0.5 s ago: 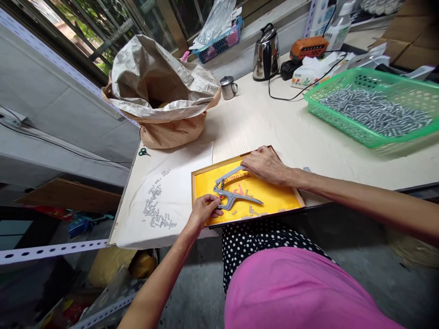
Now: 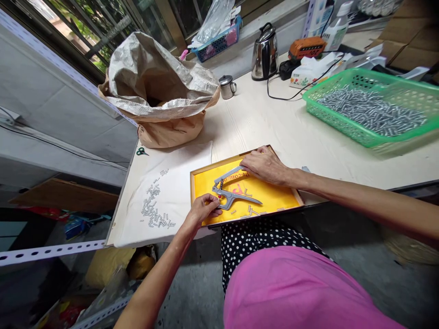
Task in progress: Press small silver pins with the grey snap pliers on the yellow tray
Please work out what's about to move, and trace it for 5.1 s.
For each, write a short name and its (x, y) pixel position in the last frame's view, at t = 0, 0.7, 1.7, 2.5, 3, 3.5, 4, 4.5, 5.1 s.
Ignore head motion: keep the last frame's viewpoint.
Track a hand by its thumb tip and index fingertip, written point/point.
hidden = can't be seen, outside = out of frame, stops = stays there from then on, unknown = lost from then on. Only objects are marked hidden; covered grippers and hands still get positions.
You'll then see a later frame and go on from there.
grey snap pliers: (230, 192) (232, 194) (231, 192) (237, 183) (246, 177) (233, 192) (232, 190) (228, 193) (222, 193)
small silver pin: hidden hidden hidden hidden hidden hidden hidden (187, 204) (213, 201)
left hand: (224, 200)/(217, 203) (225, 201)/(218, 203) (227, 196)/(227, 176) (239, 190)/(241, 189) (212, 190)/(211, 187) (165, 218)/(166, 219) (165, 216)/(167, 217) (187, 207)/(188, 204) (216, 200)/(213, 205)
right hand: (242, 168)/(246, 169) (245, 206)/(235, 171) (234, 193)/(223, 175) (242, 191)/(243, 176) (268, 158)/(271, 158) (250, 168)/(254, 170) (243, 174)/(248, 174) (239, 169)/(243, 176) (232, 169)/(234, 173)

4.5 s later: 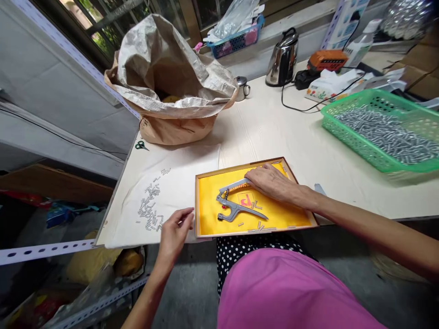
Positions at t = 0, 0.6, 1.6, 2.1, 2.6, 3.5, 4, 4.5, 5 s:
grey snap pliers: (237, 203) (232, 203) (232, 204) (227, 202) (231, 196) (246, 197) (243, 205) (227, 202) (226, 201)
small silver pin: (193, 210) (220, 210) (220, 212) hidden hidden hidden hidden hidden hidden
left hand: (193, 214)/(193, 210) (224, 209)/(219, 214) (221, 212)/(219, 213) (228, 212)/(218, 190) (232, 202)/(229, 188) (216, 207)/(217, 200) (158, 219)/(161, 222) (207, 210)/(208, 207) (213, 208)/(214, 212)
right hand: (251, 179)/(254, 186) (245, 179)/(246, 183) (241, 214)/(233, 180) (240, 204)/(230, 186) (242, 196)/(236, 193) (263, 177)/(266, 176) (257, 183)/(260, 183) (238, 179)/(245, 178) (234, 178)/(241, 178)

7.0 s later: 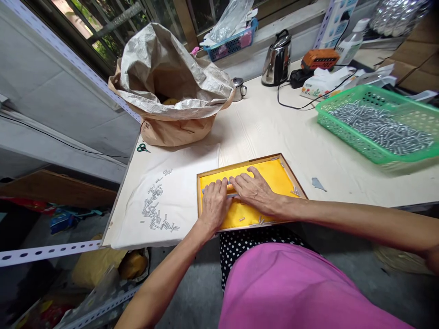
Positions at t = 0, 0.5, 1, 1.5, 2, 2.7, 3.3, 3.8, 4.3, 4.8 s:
grey snap pliers: (230, 192) (237, 187) (255, 181) (261, 190) (247, 199) (238, 198) (238, 200) stops
left hand: (227, 196)/(227, 180) (237, 197)/(238, 188) (215, 189)/(218, 190) (185, 197)/(188, 197) (168, 211)/(170, 214) (226, 205)/(224, 209) (229, 209)/(224, 214) (229, 209)/(224, 214) (227, 211)/(224, 215) (225, 211)/(224, 216)
right hand: (237, 188)/(233, 183) (238, 191)/(244, 181) (276, 160)/(275, 163) (285, 171)/(281, 172) (261, 177)/(263, 178) (248, 175)/(253, 177) (244, 176)/(247, 178) (240, 190)/(241, 177) (246, 210)/(237, 178) (255, 207)/(241, 184)

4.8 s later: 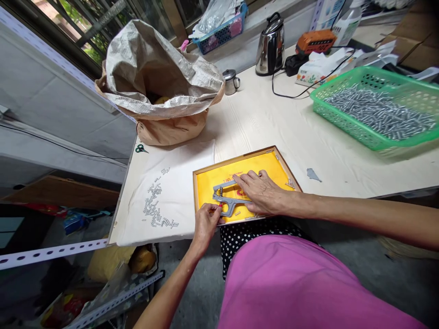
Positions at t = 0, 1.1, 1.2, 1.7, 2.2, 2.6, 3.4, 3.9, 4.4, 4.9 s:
grey snap pliers: (230, 196) (243, 184) (250, 181) (250, 180) (241, 188) (236, 187) (234, 185) (234, 185) (234, 186) (231, 184)
small silver pin: hidden hidden hidden hidden hidden (186, 208) (222, 191) (223, 192) (223, 193) hidden
left hand: (221, 207)/(220, 211) (244, 190)/(241, 171) (244, 188)/(245, 176) (191, 196)/(191, 199) (170, 225)/(173, 226) (185, 211)/(187, 208) (221, 193)/(222, 193) (221, 193)/(223, 195) (221, 193)/(223, 196) (229, 193)/(220, 176)
right hand: (249, 201)/(235, 179) (244, 188)/(246, 176) (250, 180)/(252, 170) (280, 166)/(283, 166) (268, 173)/(269, 172) (259, 168)/(256, 171) (253, 161)/(255, 168) (242, 191)/(241, 163) (244, 190)/(239, 166) (243, 185)/(232, 171)

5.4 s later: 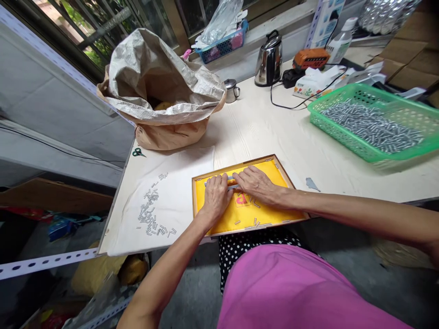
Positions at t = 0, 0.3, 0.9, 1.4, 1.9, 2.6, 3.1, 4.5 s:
grey snap pliers: (232, 185) (230, 183) (245, 188) (246, 195) (241, 198) (234, 203) stops
left hand: (229, 190)/(229, 179) (229, 188)/(228, 180) (234, 201)/(238, 196) (172, 236)/(176, 238) (168, 238)/(178, 232) (219, 212)/(219, 215) (221, 216)/(220, 219) (232, 209)/(230, 188)
right hand: (239, 183)/(237, 180) (237, 180)/(238, 183) (261, 169)/(264, 169) (262, 175)/(263, 175) (258, 176)/(261, 176) (245, 182)/(250, 182) (240, 189)/(241, 180) (239, 206)/(228, 188)

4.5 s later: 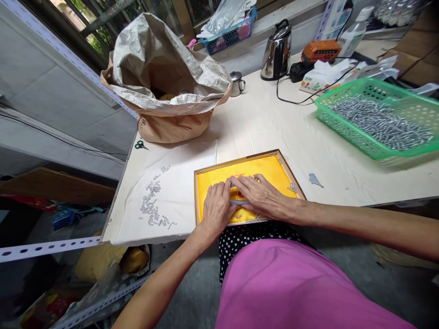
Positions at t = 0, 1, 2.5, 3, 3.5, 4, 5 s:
grey snap pliers: (234, 196) (249, 182) (233, 198) (234, 199) (233, 201) (233, 201) (226, 197)
left hand: (234, 202)/(233, 181) (256, 205)/(260, 202) (220, 206)/(220, 209) (218, 208)/(220, 212) (217, 211)/(219, 215) (218, 211)/(220, 214) (229, 206)/(222, 185)
right hand: (241, 199)/(230, 181) (264, 175)/(268, 176) (247, 177)/(255, 177) (246, 177)/(253, 177) (247, 180)/(252, 179) (245, 216)/(240, 177) (238, 198)/(228, 183)

